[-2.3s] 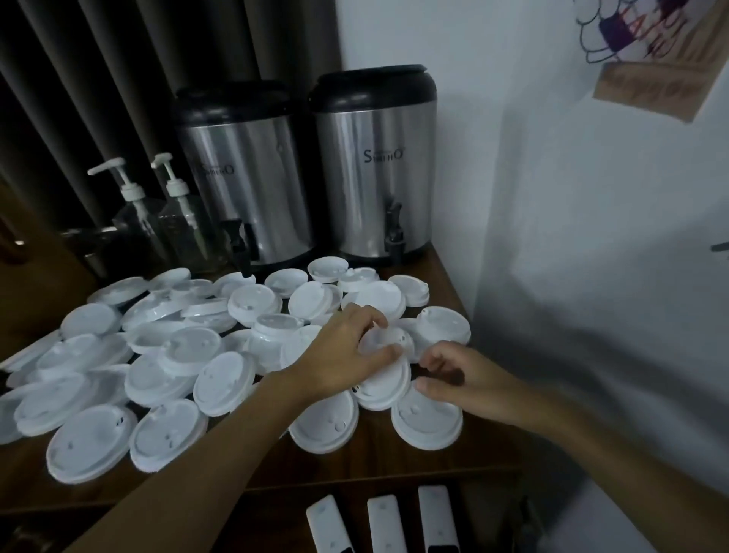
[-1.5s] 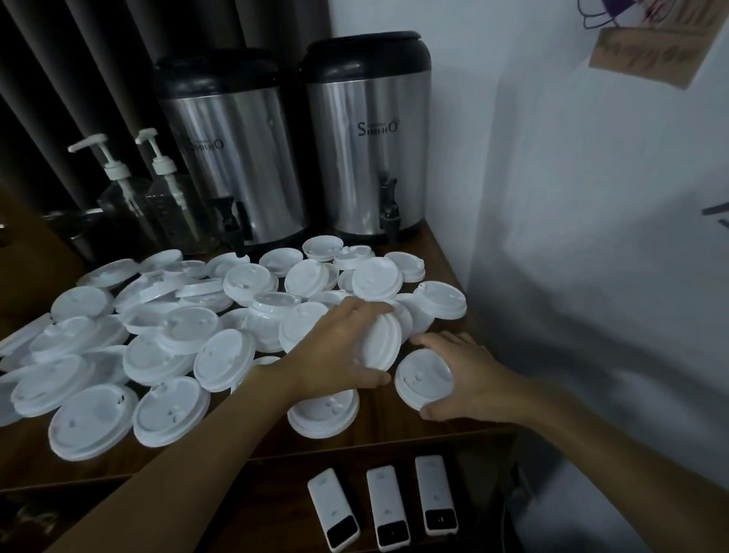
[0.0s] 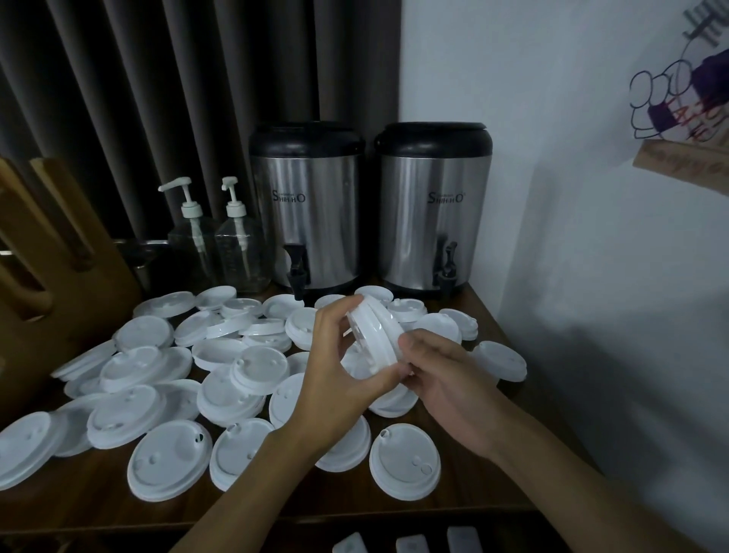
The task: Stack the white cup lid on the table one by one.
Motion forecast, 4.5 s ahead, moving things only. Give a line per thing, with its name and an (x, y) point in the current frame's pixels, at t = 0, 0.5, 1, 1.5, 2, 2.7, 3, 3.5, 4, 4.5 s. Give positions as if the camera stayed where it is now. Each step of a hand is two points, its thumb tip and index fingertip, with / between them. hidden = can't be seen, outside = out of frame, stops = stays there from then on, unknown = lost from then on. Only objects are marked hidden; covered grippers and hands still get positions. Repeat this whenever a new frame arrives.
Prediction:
white cup lid (base of a stack): (370, 334) (381, 347) (363, 396) (350, 393) (356, 382) (325, 366) (321, 360) (386, 346) (443, 331) (445, 331)
white cup lid: (384, 327) (391, 344) hidden hidden hidden hidden hidden hidden hidden hidden
white cup lid: (404, 461) (404, 461) (404, 461) (401, 451) (406, 359) (339, 363) hidden hidden hidden hidden
left hand: (405, 363)/(364, 299) (409, 382)/(378, 306) (389, 427)/(366, 358) (376, 426)/(352, 355) (383, 412)/(356, 343) (353, 396)/(326, 325) (350, 393)/(324, 320) (408, 377)/(389, 312) (462, 358)/(441, 303) (462, 358)/(445, 302)
right hand: (399, 334)/(377, 338) (392, 357)/(379, 335) (389, 428)/(390, 388) (394, 489)/(389, 415) (398, 357)/(412, 327) (342, 356)/(325, 351) (340, 375)/(342, 333) (398, 369)/(396, 314) (480, 366)/(479, 329) (482, 373)/(482, 325)

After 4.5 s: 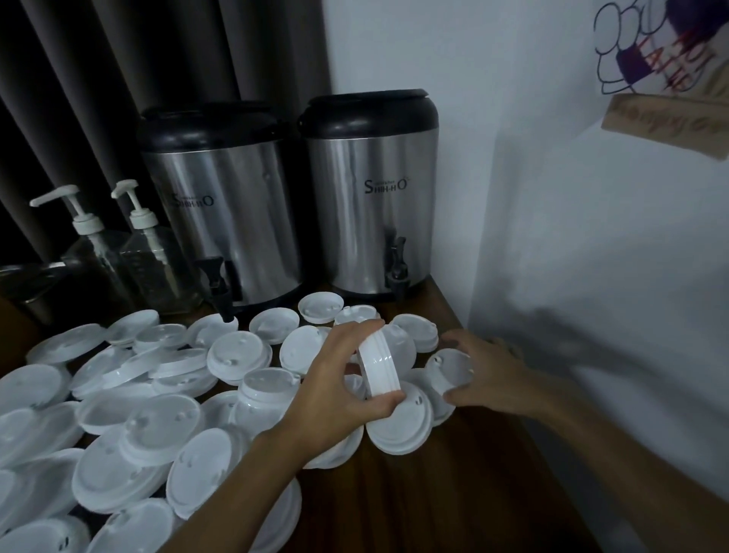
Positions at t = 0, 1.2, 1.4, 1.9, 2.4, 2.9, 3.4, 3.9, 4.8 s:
white cup lid (base of a stack): (379, 364) (312, 340) (309, 344) (311, 342) (320, 350) (327, 369) (330, 372) (318, 360) (296, 336)
white cup lid: (449, 371) (318, 336) (325, 338) hidden hidden hidden hidden hidden hidden
white cup lid: (399, 418) (399, 418) (399, 418) (399, 418) (399, 418) (399, 418) (389, 410) (379, 344) (300, 330)
left hand: (405, 396)/(383, 322) (335, 368)/(305, 302) (332, 374)/(305, 302) (335, 375)/(309, 298) (344, 389)/(325, 307) (353, 406)/(334, 325) (356, 409)/(336, 327) (348, 397)/(323, 316) (325, 364)/(289, 293)
right hand: (440, 396)/(439, 335) (319, 341)/(302, 324) (332, 336)/(312, 331) (325, 347)/(326, 323) (336, 370)/(341, 307) (375, 416)/(384, 358) (381, 444)/(386, 367) (365, 352)/(392, 293) (314, 327)/(305, 330)

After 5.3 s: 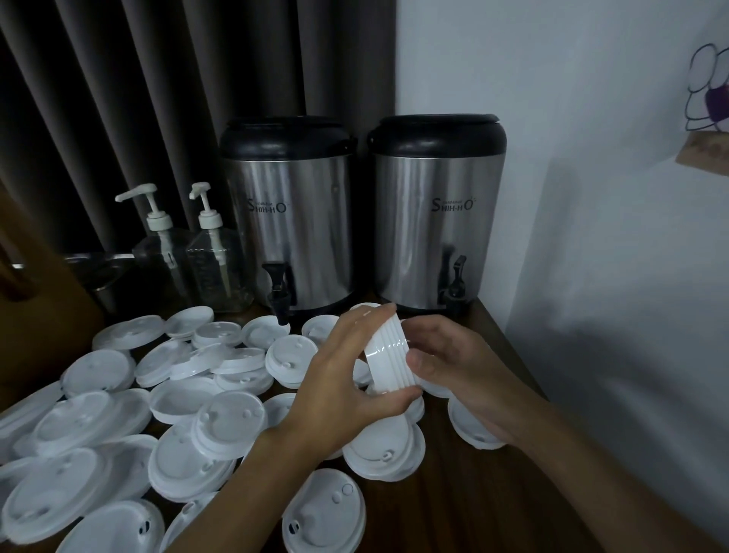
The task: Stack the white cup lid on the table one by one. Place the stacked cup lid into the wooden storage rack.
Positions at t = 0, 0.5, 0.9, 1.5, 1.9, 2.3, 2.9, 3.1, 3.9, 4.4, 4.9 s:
white cup lid (base of a stack): (388, 353) (349, 365) (321, 373) (324, 366) (320, 352) (308, 333) (338, 342) (341, 342) (239, 335) outside outside
white cup lid: (379, 444) (379, 444) (372, 436) (376, 347) (348, 326) (316, 325) hidden hidden hidden hidden hidden
left hand: (418, 390)/(394, 309) (381, 397)/(356, 324) (352, 405)/(328, 329) (354, 399)/(330, 323) (349, 379)/(322, 308) (335, 364)/(302, 294) (365, 381)/(339, 298) (373, 379)/(345, 296) (274, 348)/(218, 290) outside outside
right hand: (398, 353)/(397, 325) (389, 394)/(388, 363) (363, 472)/(352, 394) (370, 353)/(391, 307) (353, 334)/(361, 315) (338, 340)/(327, 340) (354, 334)/(346, 307) (362, 342)/(353, 297) (307, 307)/(278, 321) outside outside

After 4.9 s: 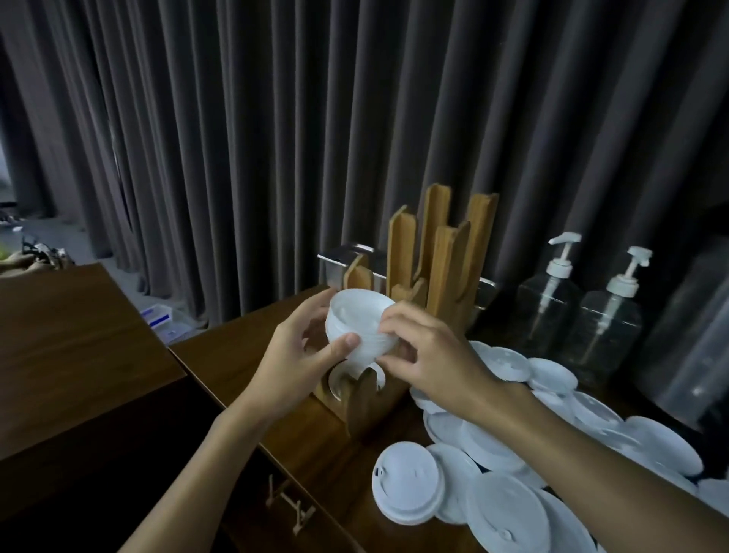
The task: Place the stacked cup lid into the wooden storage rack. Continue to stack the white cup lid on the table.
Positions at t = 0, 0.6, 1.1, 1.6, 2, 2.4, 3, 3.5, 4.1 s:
white cup lid (base of a stack): (362, 324) (359, 351) (355, 362) stops
white cup lid (base of a stack): (408, 481) (408, 481) (408, 481) (408, 481) (412, 480) (414, 477) (419, 458) (412, 464) (404, 460)
white cup lid: (508, 514) (508, 514) (508, 514) (508, 514) (505, 515) (502, 508) (511, 493) (471, 442) (411, 457)
left hand: (359, 336)/(342, 287) (344, 363)/(338, 330) (347, 402)/(341, 365) (360, 433)/(340, 385) (439, 524)/(407, 431) (442, 517)/(414, 433) (451, 502)/(420, 423) (451, 508)/(412, 426) (438, 496)/(402, 417)
right hand: (378, 355)/(376, 334) (373, 374)/(367, 358) (375, 405)/(372, 384) (399, 424)/(394, 390) (481, 522)/(463, 437) (497, 542)/(474, 451) (494, 523)/(479, 442) (460, 441)/(479, 396) (419, 484)/(413, 437)

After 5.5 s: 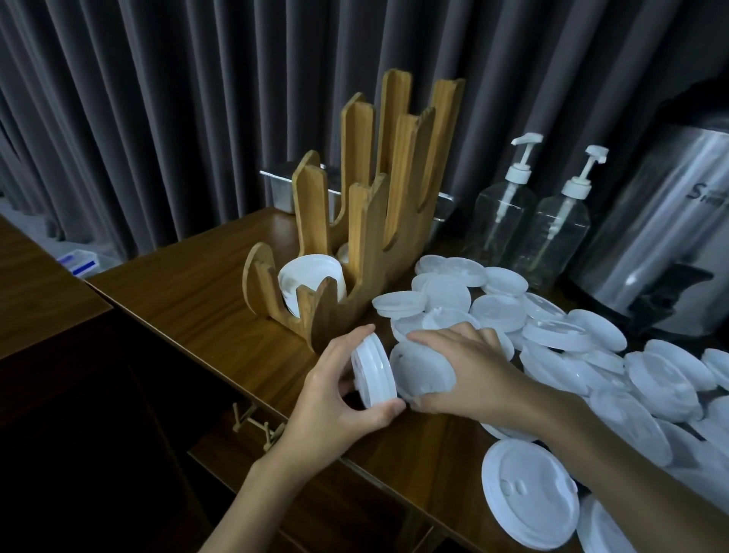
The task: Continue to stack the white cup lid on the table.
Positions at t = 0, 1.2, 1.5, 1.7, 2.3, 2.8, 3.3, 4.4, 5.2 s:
white cup lid (base of a stack): (374, 373) (389, 375) (400, 373) (408, 366) (403, 356) (401, 355) (394, 351) (408, 361) (383, 346)
white cup lid: (421, 372) (398, 372) hidden hidden hidden hidden hidden hidden hidden
white cup lid: (451, 323) (451, 323) (451, 323) (453, 324) (458, 327) (447, 326) (423, 323) (417, 354) hidden
left hand: (409, 405)/(380, 326) (419, 410)/(388, 328) (435, 403)/(411, 325) (443, 396)/(419, 324) (442, 380)/(408, 314) (442, 377)/(402, 311) (435, 369)/(394, 310) (446, 393)/(411, 316) (425, 374)/(384, 304)
right hand: (407, 405)/(402, 330) (395, 387)/(396, 324) (410, 385)/(407, 321) (432, 356)/(425, 312) (439, 341)/(452, 290) (430, 336)/(452, 277) (418, 339)/(434, 322) (421, 365)/(411, 328) (410, 315)/(404, 305)

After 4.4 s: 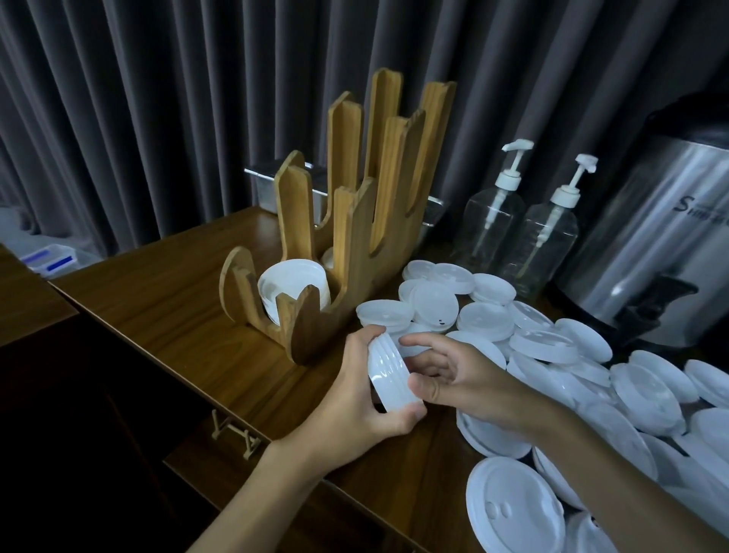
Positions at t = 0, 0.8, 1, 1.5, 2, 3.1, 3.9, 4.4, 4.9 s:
white cup lid (base of a stack): (392, 374) (367, 357) (366, 356) (365, 356) (366, 358) (373, 365) (369, 364) (363, 359) (379, 358)
white cup lid: (385, 314) (382, 315) (383, 318) (390, 336) (379, 352) hidden hidden hidden hidden
left hand: (431, 409)/(396, 327) (410, 388)/(368, 314) (408, 387)/(368, 314) (408, 387)/(364, 312) (410, 390)/(369, 316) (417, 399)/(385, 325) (409, 399)/(377, 322) (407, 389)/(368, 316) (422, 393)/(384, 311)
right hand: (405, 380)/(396, 338) (396, 323)/(390, 313) (401, 324)/(397, 326) (409, 347)/(407, 348) (389, 370)/(384, 365) (393, 382)/(385, 330) (394, 373)/(398, 322) (404, 347)/(407, 304) (399, 368)/(393, 310)

